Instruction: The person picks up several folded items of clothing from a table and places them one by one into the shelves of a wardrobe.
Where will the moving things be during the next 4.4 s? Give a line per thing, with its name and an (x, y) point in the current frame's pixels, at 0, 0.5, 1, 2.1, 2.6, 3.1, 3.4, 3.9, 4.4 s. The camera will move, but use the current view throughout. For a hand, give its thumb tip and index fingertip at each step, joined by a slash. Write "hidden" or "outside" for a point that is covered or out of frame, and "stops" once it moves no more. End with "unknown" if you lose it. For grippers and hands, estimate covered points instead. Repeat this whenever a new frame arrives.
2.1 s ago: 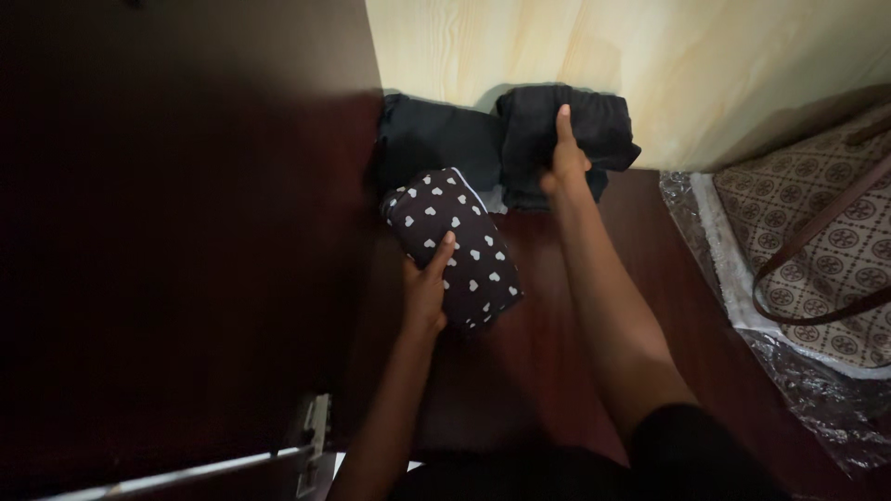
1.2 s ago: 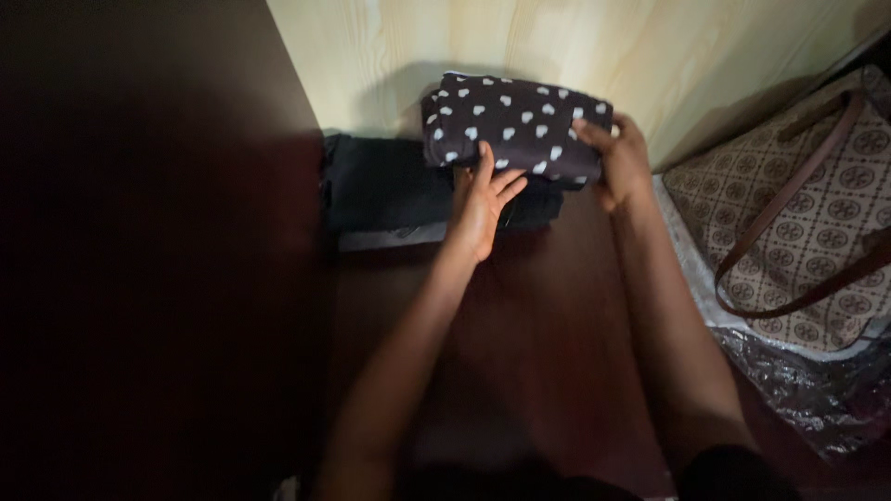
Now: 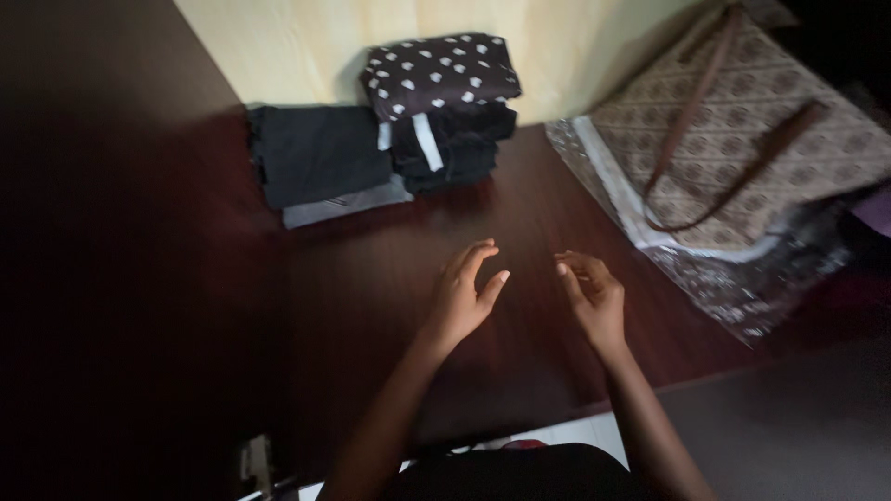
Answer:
left hand: (505, 272)/(494, 248) (531, 323)/(515, 275) (505, 383)/(458, 351) outside outside unknown
right hand: (562, 267)/(561, 259) (574, 329)/(574, 310) (537, 381)/(507, 328) outside outside unknown

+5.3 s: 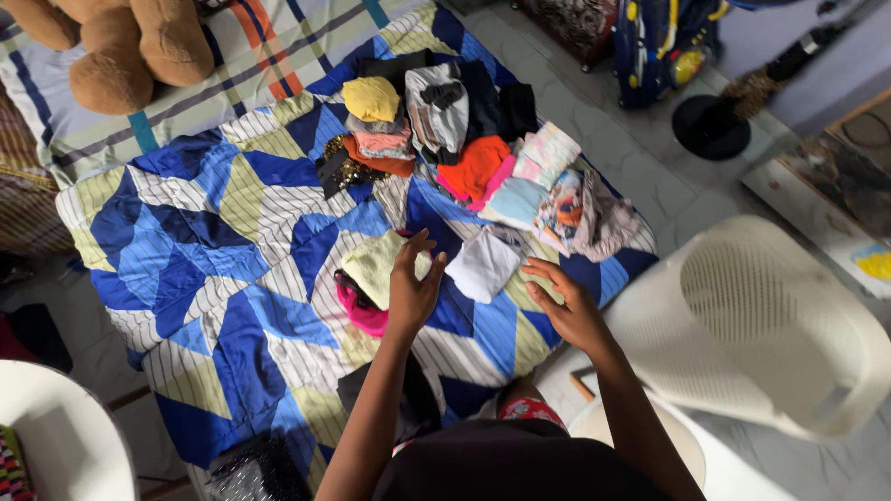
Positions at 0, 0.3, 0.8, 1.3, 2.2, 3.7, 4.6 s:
small folded black cloth: (517, 109) (517, 109) (517, 109) (523, 92) (496, 83) (342, 437) (342, 437)
folded black garment: (412, 401) (412, 401) (412, 401) (412, 401) (412, 401) (393, 392) (419, 331)
left hand: (443, 256)/(431, 244) (454, 196)/(443, 189) (472, 151)/(463, 148) (514, 130)/(504, 122) (470, 140)/(478, 142) (376, 417)/(367, 419) (361, 419)/(351, 430)
right hand: (529, 288)/(529, 263) (532, 214)/(525, 202) (512, 148)/(510, 156) (510, 134)/(527, 110) (516, 135)/(505, 122) (387, 396)/(400, 382) (426, 337)/(419, 333)

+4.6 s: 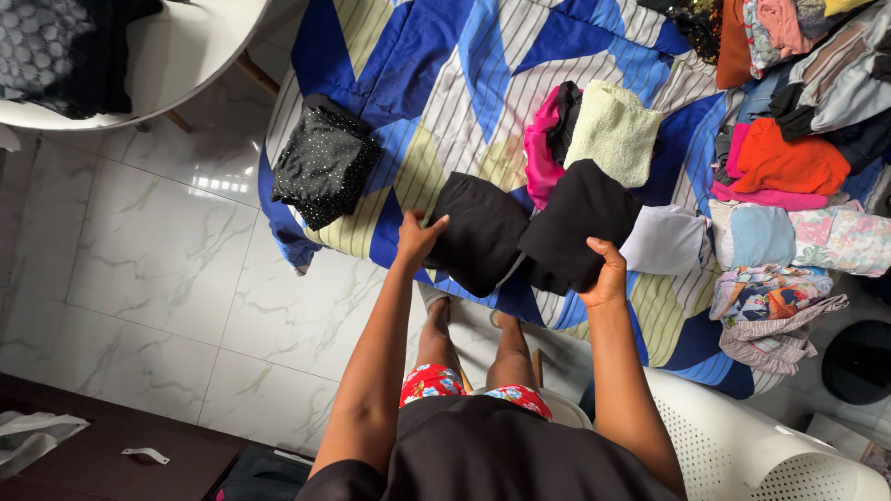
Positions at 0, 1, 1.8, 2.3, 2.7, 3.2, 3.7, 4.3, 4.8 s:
folded black garment: (579, 225) (528, 255) (506, 278) (391, 350) (63, 380) outside outside outside outside
folded charcoal garment: (476, 232) (477, 226) (419, 241) (309, 326) (101, 374) outside outside outside outside
left hand: (447, 217)/(424, 212) (484, 231)/(472, 232) (402, 276)/(419, 254) (296, 343)/(328, 315) (103, 395)/(112, 354) outside outside outside outside
right hand: (593, 241)/(583, 229) (540, 268)/(530, 265) (551, 267)/(520, 231) (454, 277)/(402, 261) (194, 250)/(184, 250) outside outside outside outside

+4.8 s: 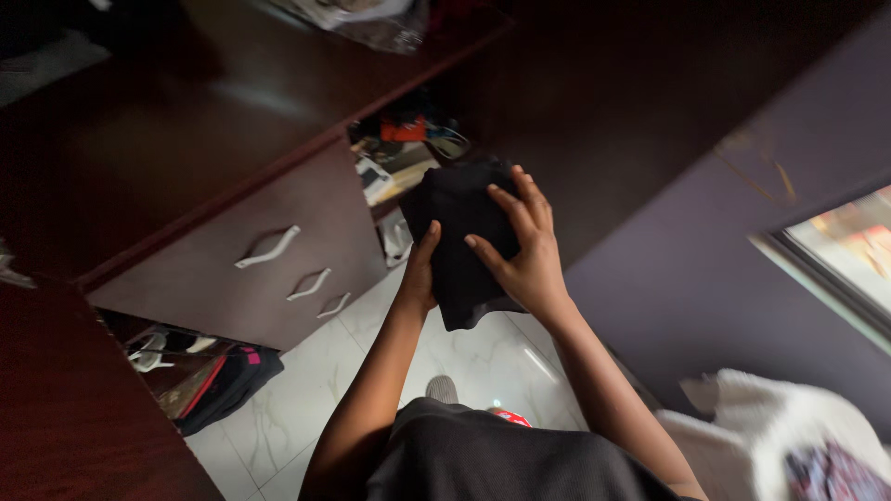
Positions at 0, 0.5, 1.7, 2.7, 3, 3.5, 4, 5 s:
folded black garment: (471, 237) (381, 124) outside outside outside outside outside hidden
folded charcoal garment: (420, 216) (316, 114) (143, 75) (205, 51) (233, 9) (282, 19) (275, 12) outside
left hand: (434, 224)/(460, 217) (331, 129)/(344, 134) (90, 69)/(121, 77) (158, 18)/(184, 50) outside/(210, 7) outside outside outside
right hand: (470, 240)/(493, 189) (386, 93)/(384, 100) outside (229, 42)/(250, 68) (257, 18)/(273, 28) (292, 22)/(297, 35) (281, 14)/(299, 16) outside

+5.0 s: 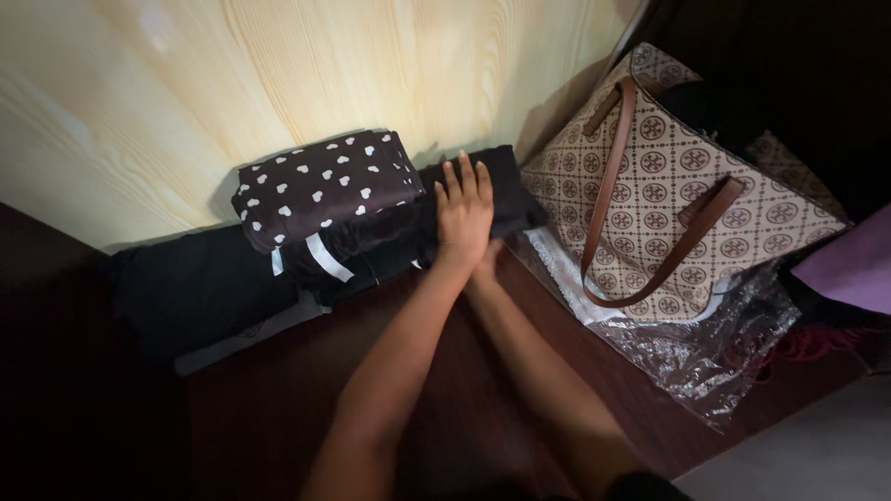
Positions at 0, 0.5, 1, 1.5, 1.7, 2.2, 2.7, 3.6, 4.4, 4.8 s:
folded charcoal garment: (490, 195) (481, 182) (479, 194) (468, 199) (468, 199) (468, 199) (468, 199) (468, 199) hidden hidden
left hand: (480, 193)/(476, 162) (473, 178)/(473, 144) (505, 224)/(490, 179) (479, 281)/(458, 238) (485, 280)/(472, 227) (474, 257)/(471, 204) (480, 324)/(466, 265) outside outside unknown
right hand: (463, 230)/(465, 214) (483, 242)/(484, 237) (497, 225)/(470, 227) (518, 265)/(523, 252) (523, 251)/(540, 218) (498, 222)/(494, 198) (502, 294)/(514, 271) outside outside unknown

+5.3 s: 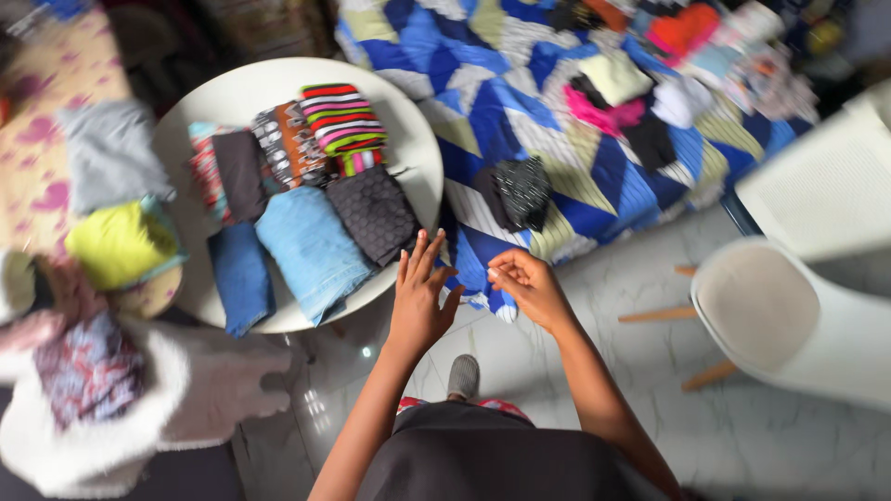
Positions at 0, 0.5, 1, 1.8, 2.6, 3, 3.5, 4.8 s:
folded light blue jeans: (312, 252) (312, 252) (312, 252) (312, 248) (312, 234) (426, 242) (521, 415) outside
left hand: (459, 292)/(455, 274) (349, 303)/(333, 292) (253, 297)/(222, 288) (301, 266)/(281, 271) (281, 236)/(296, 226) (388, 227)/(414, 223) (514, 373)/(542, 367) outside
right hand: (493, 275)/(491, 269) (394, 276)/(392, 275) (291, 288)/(295, 287) (320, 255)/(358, 226) (332, 230)/(341, 214) (460, 254)/(460, 238) (531, 454)/(555, 427) outside

